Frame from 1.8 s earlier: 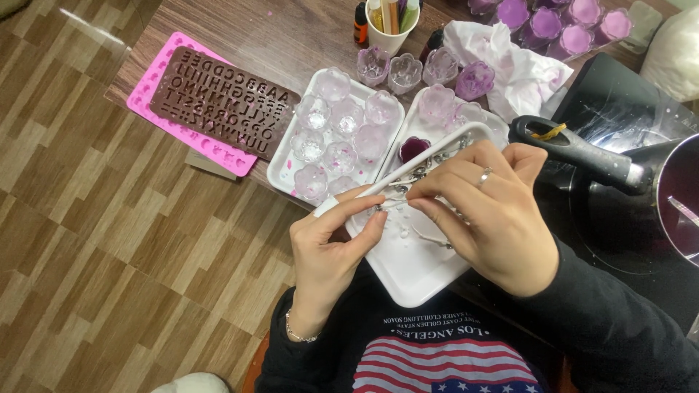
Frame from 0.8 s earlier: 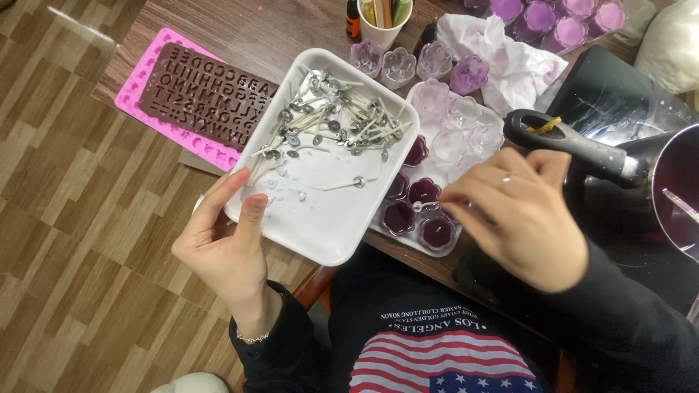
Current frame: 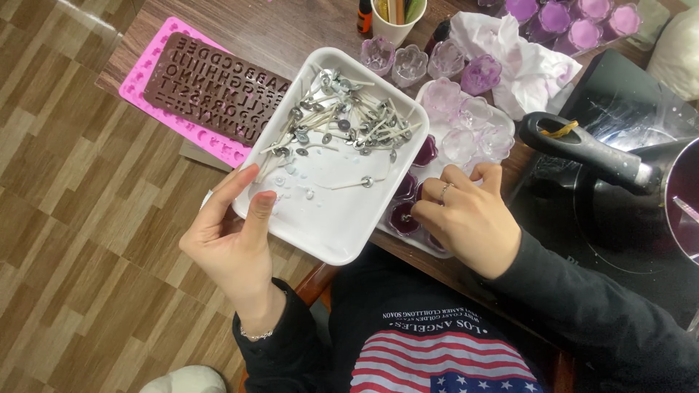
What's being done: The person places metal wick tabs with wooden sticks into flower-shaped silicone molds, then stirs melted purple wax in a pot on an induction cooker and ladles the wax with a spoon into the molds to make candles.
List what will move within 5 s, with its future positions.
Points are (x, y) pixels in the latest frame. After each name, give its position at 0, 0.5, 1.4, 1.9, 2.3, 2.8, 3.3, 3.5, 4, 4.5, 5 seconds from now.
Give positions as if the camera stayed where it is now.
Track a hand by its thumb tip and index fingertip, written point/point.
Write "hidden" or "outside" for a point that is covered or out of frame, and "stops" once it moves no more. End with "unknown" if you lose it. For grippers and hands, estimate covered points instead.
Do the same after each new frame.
white foam tray of wicks: (332, 155) (332, 156) (330, 157) (350, 164) (395, 201) (409, 199) (411, 207) stops
candle wick with metal tab: (356, 184) (356, 184) (356, 184) (356, 184) (356, 184) (390, 188) (426, 193) (417, 194) (396, 202) (380, 203) (380, 201)
left hand: (271, 187)/(248, 168) (275, 187)/(250, 167) (272, 187)/(250, 169) (291, 188)/(271, 168) (326, 194)/(326, 180) (349, 192)/(347, 177) (364, 198)/(360, 179) (367, 199)/(363, 180) (387, 216)/(372, 187) (382, 213)/(367, 186) (377, 210)/(370, 187)
right hand: (421, 221)/(422, 217) (419, 220)/(421, 217) (422, 224)/(415, 218) (452, 208)/(453, 194) (449, 215)/(444, 196) (428, 240)/(408, 213) (435, 214)/(418, 179) (432, 205)/(419, 175) (428, 206)/(419, 194) (403, 210)/(403, 199) (402, 207)/(404, 191)

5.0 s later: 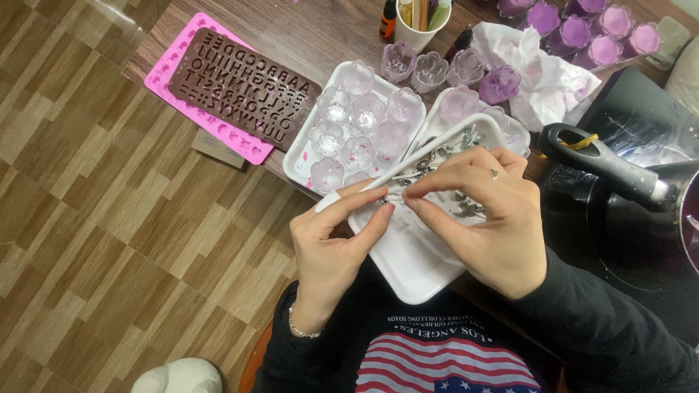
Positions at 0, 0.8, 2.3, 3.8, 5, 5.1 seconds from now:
white foam tray of wicks: (426, 210) (417, 205) (351, 138) (354, 128) stops
candle wick with metal tab: (394, 199) (393, 191) (437, 154) (436, 175) (460, 157) (455, 155)
left hand: (388, 210)/(382, 187) (374, 205)/(368, 183) (286, 146)/(285, 138) (423, 190)/(418, 175) (421, 178)/(417, 152) (409, 174)/(405, 150)
right hand: (414, 207)/(417, 192) (421, 195)/(413, 181) (465, 161)/(467, 151) (454, 183)/(455, 168) (469, 179)/(470, 157) (467, 181)/(463, 161)

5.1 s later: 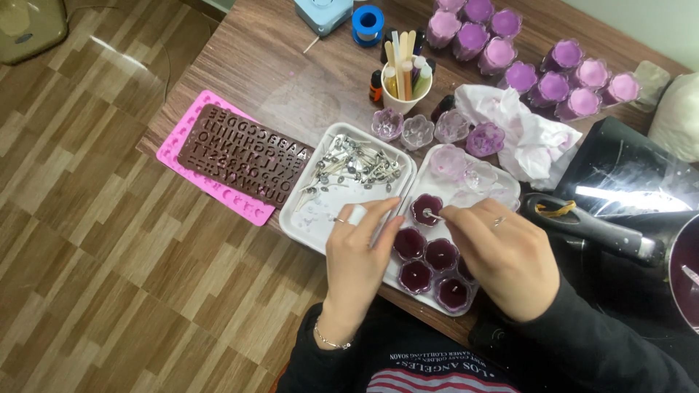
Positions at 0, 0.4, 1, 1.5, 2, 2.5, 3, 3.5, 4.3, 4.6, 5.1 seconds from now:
left hand: (400, 220)/(395, 198) (387, 214)/(382, 195) (379, 212)/(372, 192) (376, 212)/(366, 193) (360, 209)/(356, 192) (360, 209)/(352, 191) stops
right hand: (453, 228)/(448, 211) (445, 213)/(438, 196) (434, 205)/(429, 189) (439, 207)/(425, 190) (436, 203)/(432, 190) (438, 207)/(439, 191) (430, 202)/(429, 193) (432, 203)/(424, 188) (430, 202)/(428, 188) (441, 199)/(437, 184) (441, 207)/(437, 192)

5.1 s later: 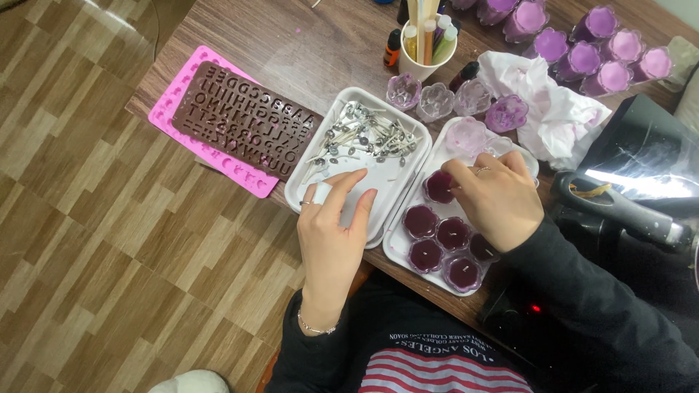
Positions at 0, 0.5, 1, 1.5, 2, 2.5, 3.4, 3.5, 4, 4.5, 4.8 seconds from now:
candle wick with metal tab: (447, 188) (446, 187) (446, 189) (446, 189) (445, 182) (450, 184) (448, 185) (448, 187) (449, 189) (386, 174) (360, 174)
left hand: (371, 193)/(361, 172) (370, 192)/(362, 173) (370, 193)/(360, 172) (370, 192)/(361, 172) (370, 192)/(360, 170) (369, 191)/(361, 171) (372, 193)/(365, 175) (374, 194)/(368, 176) (379, 196)/(371, 176) (338, 189)/(339, 171) (313, 194)/(322, 171)
right hand: (455, 190)/(452, 174) (455, 190)/(454, 173) (454, 190)/(449, 179) (451, 188)/(445, 168) (453, 176)/(449, 155) (462, 186)/(461, 158) (461, 193)/(459, 169) (460, 194)/(458, 168) (460, 197)/(458, 172) (406, 174)/(421, 148) (381, 168)/(398, 142)

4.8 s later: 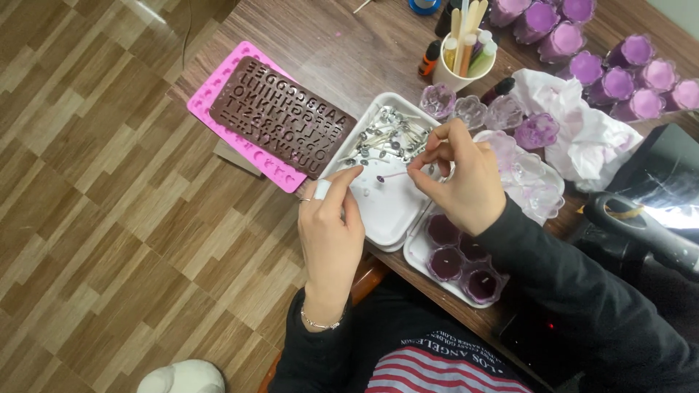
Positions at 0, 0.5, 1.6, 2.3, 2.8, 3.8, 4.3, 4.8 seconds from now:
candle wick with metal tab: (392, 176) (387, 182) (397, 160) stops
clear flower-shaped cup mold: hidden hidden (521, 214) (510, 210) (514, 207) (579, 274) (644, 322) (651, 330)
left hand: (346, 192)/(358, 169) (351, 188)/(359, 168) (484, 212)/(490, 196) (494, 205)/(502, 188) (476, 199)/(482, 182) (575, 304)/(589, 242) (641, 351)/(652, 294) (649, 361)/(656, 301)
right hand: (414, 171)/(435, 147) (410, 176)/(426, 154) (534, 227)/(531, 215) (525, 230)/(524, 223) (536, 230)/(524, 219) (606, 325)/(594, 288) outside outside

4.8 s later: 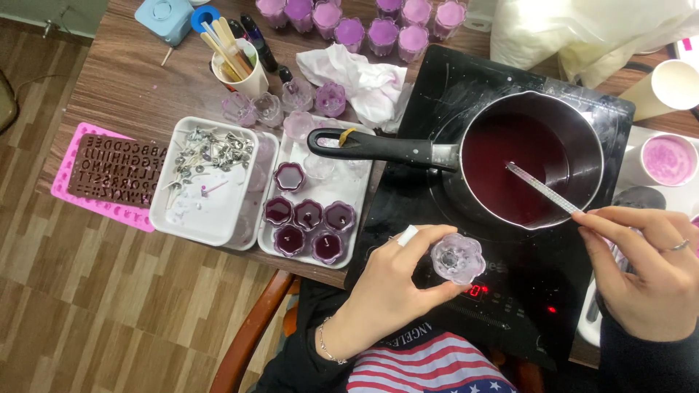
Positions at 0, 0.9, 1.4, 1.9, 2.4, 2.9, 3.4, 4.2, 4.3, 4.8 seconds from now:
clear flower-shaped cup mold: (458, 259) (463, 255) (455, 246) (451, 235) stops
metal spoon: (544, 190) (584, 186) (592, 176) (513, 190) (541, 190) (560, 157) (517, 195) (567, 142) (551, 149) (532, 209)
left hand: (464, 288)/(454, 230) (472, 284)/(462, 229) (462, 275)/(453, 220) (454, 263)/(448, 206) (454, 263)/(450, 206) (454, 263)/(443, 201) stops
right hand: (581, 230)/(579, 217) (625, 198)/(635, 199) (643, 183)/(637, 176) (561, 225)/(548, 202) (577, 207)/(569, 190) (594, 171)/(586, 161) (577, 228)/(567, 208) (616, 163)/(608, 158) (587, 174)/(581, 160) (591, 229)/(579, 216)

